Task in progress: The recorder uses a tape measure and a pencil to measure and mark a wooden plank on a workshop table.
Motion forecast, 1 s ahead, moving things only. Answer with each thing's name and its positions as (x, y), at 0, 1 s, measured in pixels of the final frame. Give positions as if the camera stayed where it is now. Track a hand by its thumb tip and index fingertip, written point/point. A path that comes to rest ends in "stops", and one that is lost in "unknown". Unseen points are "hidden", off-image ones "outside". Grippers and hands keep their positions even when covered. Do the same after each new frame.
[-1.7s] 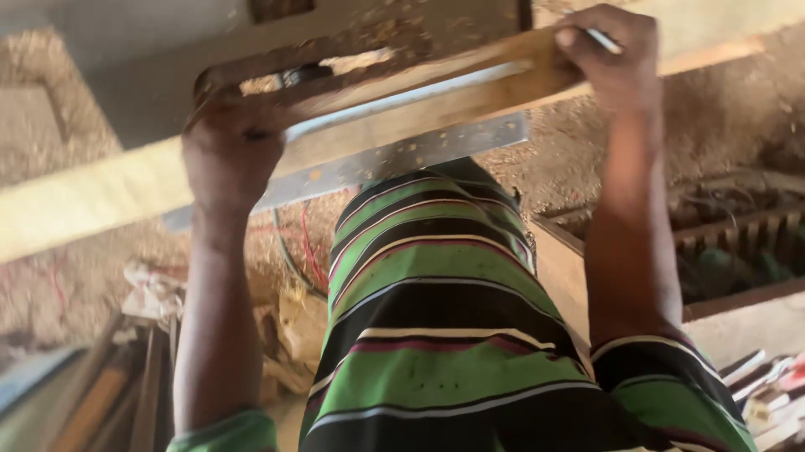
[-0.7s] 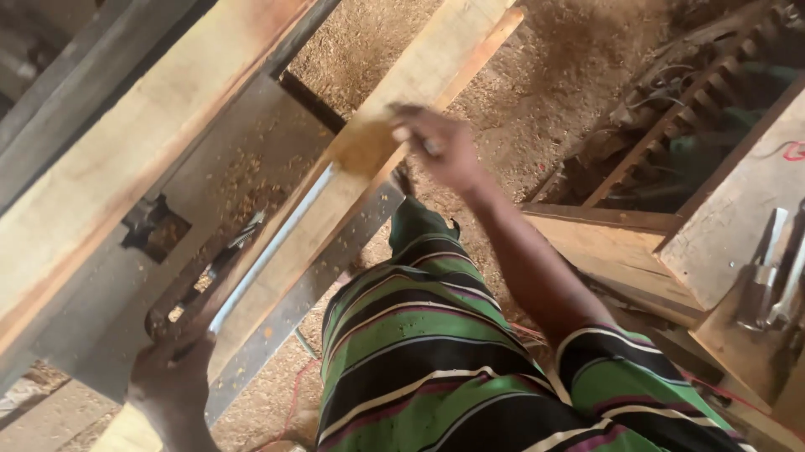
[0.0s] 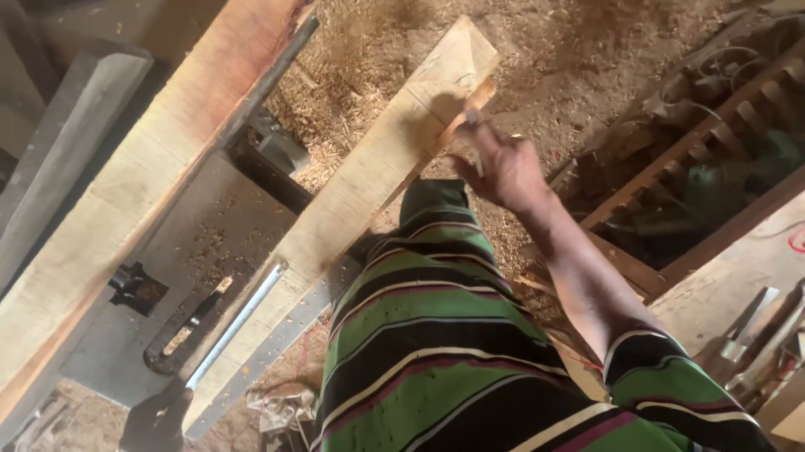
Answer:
pencil: (474, 119) (174, 359)
right hand: (448, 159)/(454, 129) (168, 364)/(157, 370)

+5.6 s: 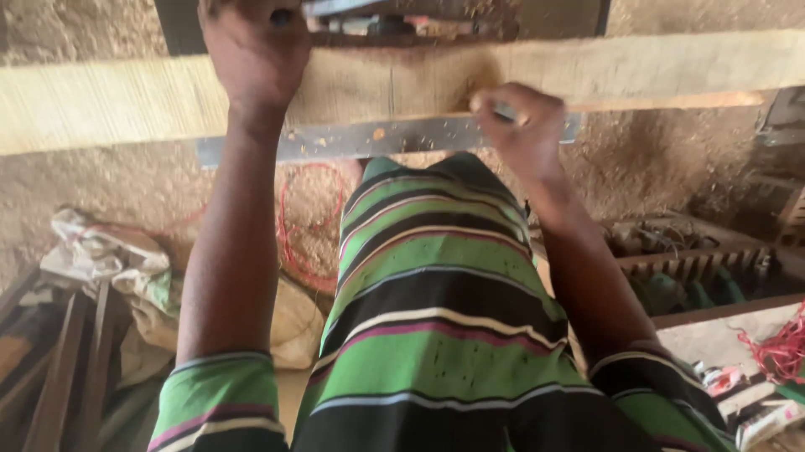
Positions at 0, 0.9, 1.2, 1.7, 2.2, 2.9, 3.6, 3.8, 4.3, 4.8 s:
pencil: (503, 112) (482, 156) (449, 61) (431, 108) (486, 159) (661, 75) (666, 67) (672, 59) (681, 51) (651, 140)
right hand: (480, 92)/(479, 92) (455, 153)/(457, 148) (420, 55)/(421, 60) (410, 89)/(408, 92) (463, 171)/(464, 164) (646, 62)/(651, 59) (651, 49)/(652, 46) (657, 42)/(656, 41) (660, 49)/(660, 48) (635, 129)/(638, 127)

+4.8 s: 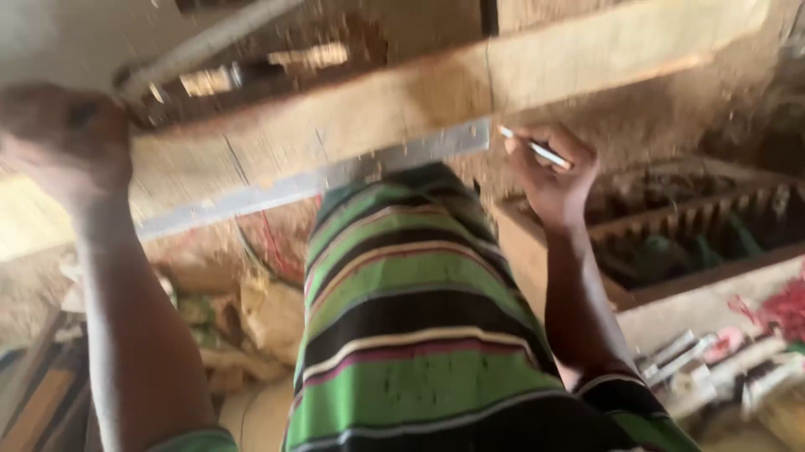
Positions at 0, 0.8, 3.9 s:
pencil: (536, 148) (520, 214) (230, 178)
left hand: (92, 127)/(96, 122) (97, 146)/(102, 138) unknown
right hand: (517, 138)/(520, 136) (494, 205)/(500, 202) (206, 170)/(204, 167)

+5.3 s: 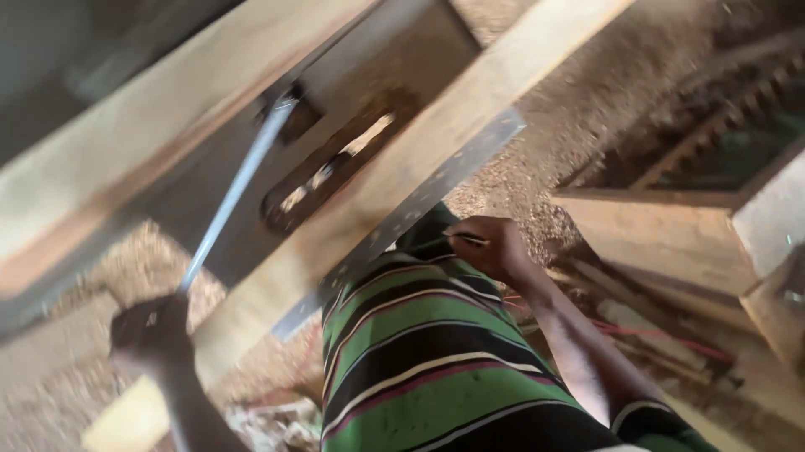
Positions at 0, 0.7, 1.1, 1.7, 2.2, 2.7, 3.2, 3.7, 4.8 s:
tape measure: (163, 316) (213, 375) outside outside outside (257, 443) (269, 433) (263, 434) outside
pencil: (468, 239) (327, 72) (139, 103) hidden hidden hidden (367, 204) (355, 206) hidden
wooden plank with dark stain and bark edge: (157, 113) (157, 113) (66, 205) (99, 278) (169, 256) (182, 294) (254, 357) (265, 346) (264, 302)
left hand: (179, 301)/(169, 300) (216, 358)/(206, 363) outside outside outside (232, 446)/(234, 442) (238, 436)/(244, 427) (232, 435)/(242, 429) outside
right hand: (453, 238)/(451, 227) (342, 134)/(325, 90) (211, 156)/(132, 112) (222, 154)/(234, 144) (273, 164)/(276, 147) (342, 198)/(357, 172) (374, 242)/(364, 207) (368, 244)/(351, 207) (384, 229)/(343, 197)

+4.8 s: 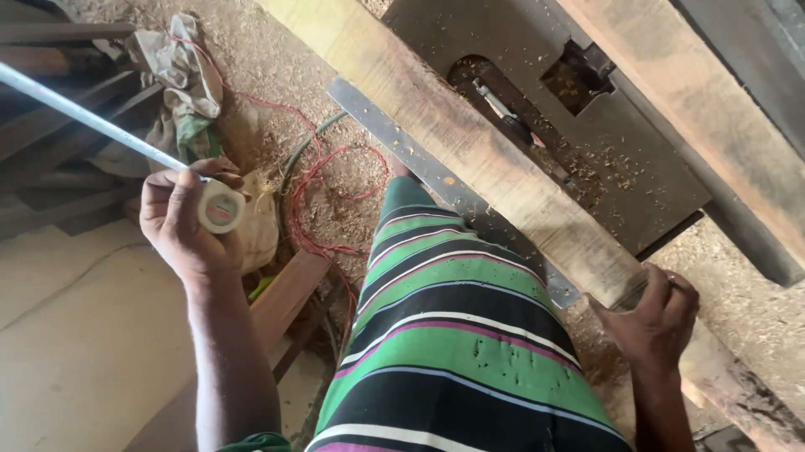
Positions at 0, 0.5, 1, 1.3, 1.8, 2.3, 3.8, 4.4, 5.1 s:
tape measure: (219, 208) (209, 163) (361, 128) (447, 137) (498, 185) (445, 153) (531, 170) (533, 173) (536, 177)
pencil: hidden (714, 314) hidden hidden hidden hidden (590, 229) (591, 217) (589, 222)
wooden plank with dark stain and bark edge: (497, 176) (669, 340) stops
left hand: (192, 172)/(189, 176) (191, 121)/(186, 128) (359, 106)/(367, 100) (473, 113)/(466, 124) (519, 164)/(517, 176) (462, 110)/(465, 116) (542, 174)/(527, 170) (550, 180)/(536, 169) (551, 182)/(538, 170)
right hand: (595, 300)/(651, 269) (592, 405)/(617, 364) unknown

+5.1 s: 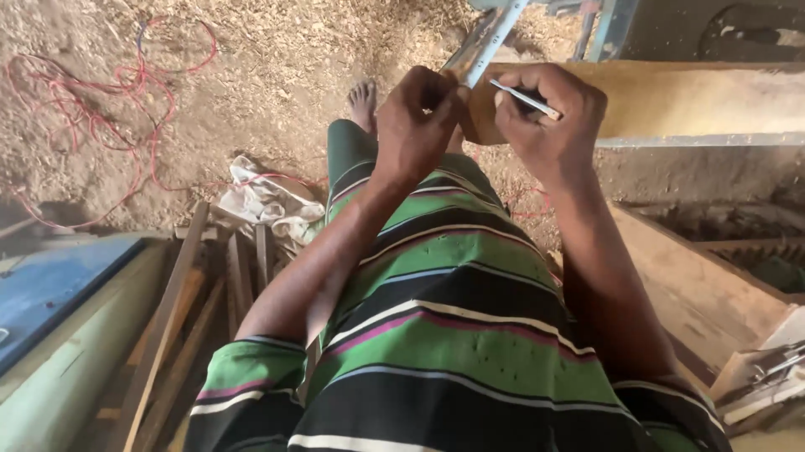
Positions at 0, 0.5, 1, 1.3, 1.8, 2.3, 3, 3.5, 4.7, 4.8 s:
tape measure: (447, 100) (447, 101) (448, 100) (445, 98) (450, 102) (449, 104) (400, 154) (444, 192) (386, 91) (393, 110)
pencil: (526, 99) (514, 159) (509, 139) (524, 135) (512, 163) (520, 127) (648, 244) (741, 218) outside outside
wooden plank with dark stain and bark edge: (761, 103) (761, 103) (761, 103) (761, 103) (761, 103) (761, 103) (761, 103) (761, 103) (671, 96) (682, 108)
left hand: (460, 94)/(445, 91) (461, 91)/(448, 93) (461, 89)/(447, 94) (458, 89)/(446, 93) (459, 91)/(448, 99) (459, 98)/(448, 99) (412, 121)/(409, 115) (468, 155)/(460, 120) (390, 67)/(387, 64) (390, 82)/(389, 76)
right hand: (506, 91)/(509, 88) (492, 126)/(493, 123) (488, 128)/(487, 122) (501, 122)/(500, 116) (491, 127)/(491, 126) (496, 106)/(496, 110) (629, 231)/(629, 220) (742, 215)/(731, 203) (736, 165)/outside (741, 158)/(802, 137)

